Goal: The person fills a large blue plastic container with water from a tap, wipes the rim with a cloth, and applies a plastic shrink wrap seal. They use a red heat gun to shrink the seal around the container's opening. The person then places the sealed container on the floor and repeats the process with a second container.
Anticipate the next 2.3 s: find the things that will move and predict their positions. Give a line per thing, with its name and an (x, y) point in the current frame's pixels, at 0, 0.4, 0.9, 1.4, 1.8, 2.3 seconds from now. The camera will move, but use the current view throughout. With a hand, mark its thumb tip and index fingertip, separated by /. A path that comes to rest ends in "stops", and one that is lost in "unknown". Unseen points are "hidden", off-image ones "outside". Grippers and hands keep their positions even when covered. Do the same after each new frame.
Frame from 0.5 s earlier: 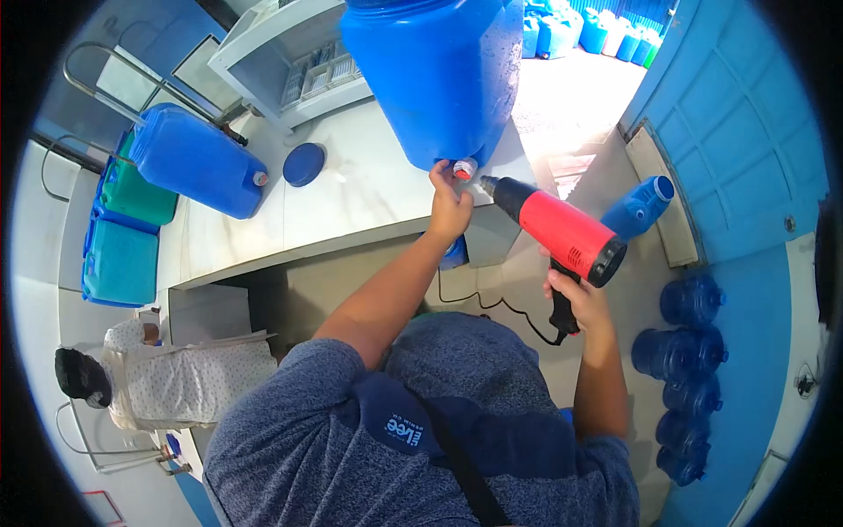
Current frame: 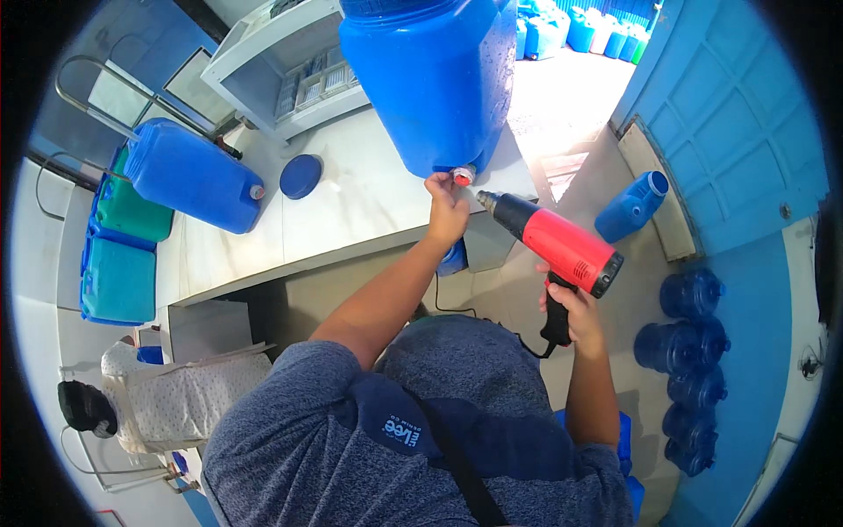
red and black heat gun: (562, 246) (598, 247) (584, 226) (202, 47) (255, 18) (252, 18)
left hand: (459, 203)/(447, 174) (464, 171)/(486, 187) (440, 228)/(452, 237) (285, 278)/(305, 278) (281, 284)/(296, 279) (363, 253)/(383, 248)
right hand: (553, 288)/(547, 263) (586, 299)/(582, 263) (541, 337)/(511, 305) (212, 74)/(225, 57) (218, 41)/(224, 30) (457, 292)/(455, 283)

